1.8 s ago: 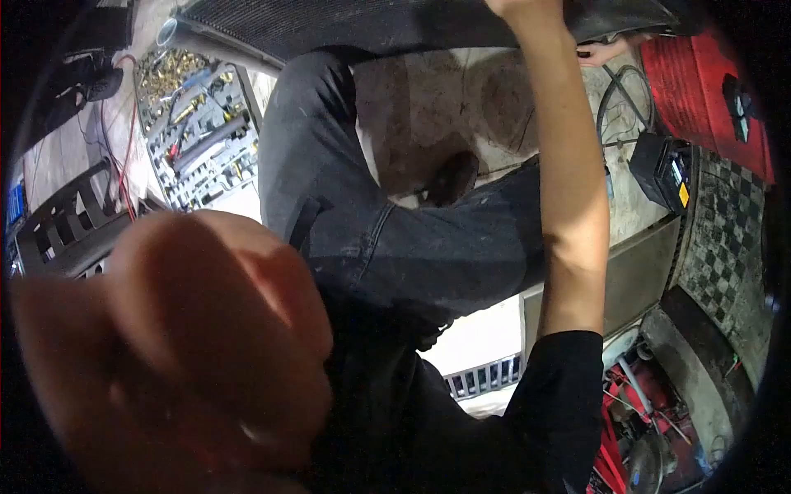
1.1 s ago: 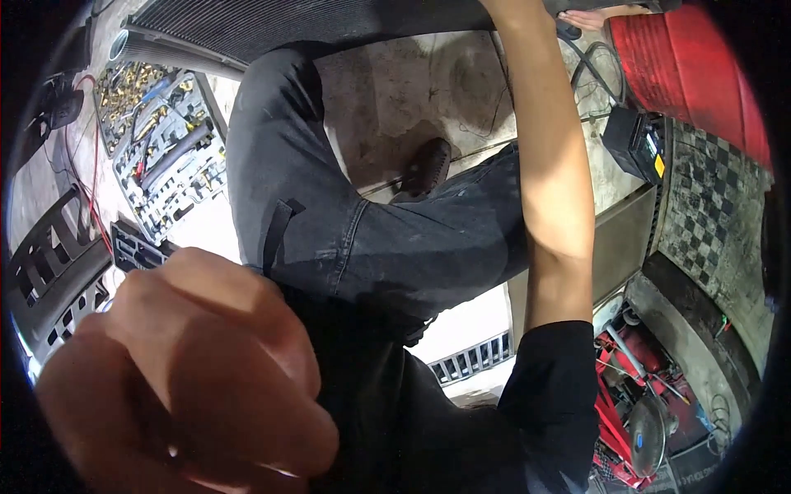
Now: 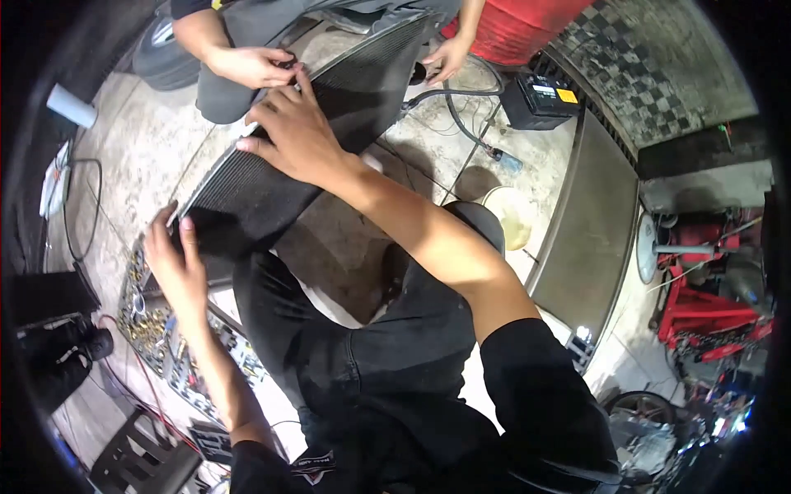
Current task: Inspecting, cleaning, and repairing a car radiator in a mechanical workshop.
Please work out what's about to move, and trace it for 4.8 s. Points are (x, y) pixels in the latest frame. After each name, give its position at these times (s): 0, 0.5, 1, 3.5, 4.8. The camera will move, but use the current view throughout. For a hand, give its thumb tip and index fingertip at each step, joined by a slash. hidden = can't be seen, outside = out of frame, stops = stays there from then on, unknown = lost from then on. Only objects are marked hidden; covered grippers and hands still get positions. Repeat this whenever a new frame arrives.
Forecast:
black finned car radiator: (303, 151) (324, 129) (327, 127) (256, 148) (277, 161)
left hand: (183, 220)/(172, 207) (193, 215)/(172, 202) (190, 212)/(169, 205) (118, 253)/(106, 245) (178, 201)/(169, 194)
right hand: (242, 146)/(256, 121) (241, 146)/(252, 119) (240, 148)/(249, 119) (428, 91)/(426, 98) (385, 97)/(389, 103)

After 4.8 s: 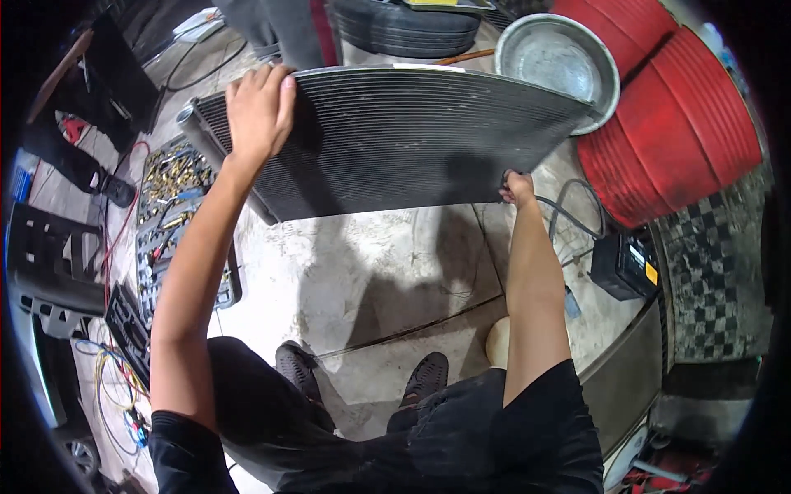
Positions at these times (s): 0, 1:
left hand: (294, 78)/(291, 69) (326, 104)/(300, 64)
right hand: (508, 172)/(508, 180) (493, 181)/(494, 188)

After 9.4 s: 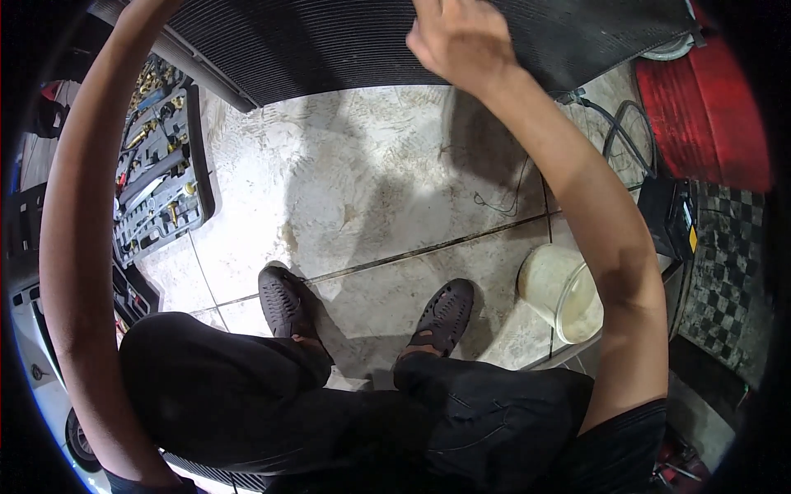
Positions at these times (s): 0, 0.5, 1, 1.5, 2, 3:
black finned car radiator: hidden hidden (407, 15) (417, 12) (420, 10) (424, 9)
right hand: (429, 14)/outside (424, 76)/(415, 67) (404, 158)/(408, 146) (396, 146)/(397, 137) (401, 144)/(404, 132) (399, 140)/(401, 129)

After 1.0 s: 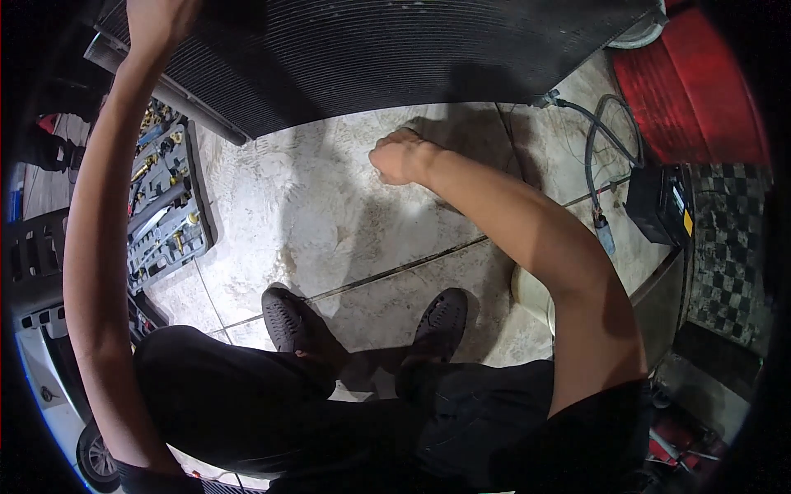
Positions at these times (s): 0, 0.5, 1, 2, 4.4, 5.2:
black finned car radiator: (365, 44) (375, 39) (377, 37) (381, 36) hidden (393, 16)
right hand: (386, 176)/(389, 164) (377, 165)/(378, 157) (381, 163)/(384, 151) (379, 159)/(381, 148) (526, 280)/(538, 265) (415, 163)/(418, 156)

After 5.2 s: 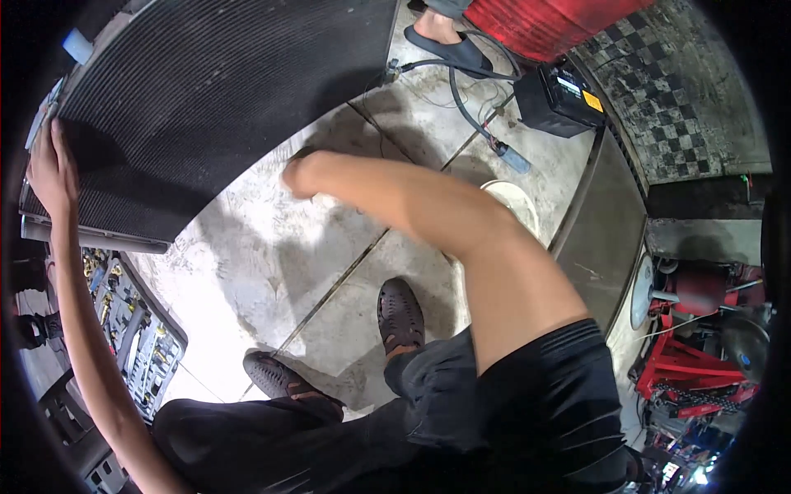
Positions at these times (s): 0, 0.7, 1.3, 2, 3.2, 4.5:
black finned car radiator: (210, 93) (237, 58) (233, 64) (127, 101) (125, 112) (138, 110)
right hand: (296, 195)/(298, 187) (282, 238)/(276, 233) (252, 248)/(252, 242) (180, 287)/(190, 260) (179, 278)/(197, 260) (168, 269)/(177, 252)

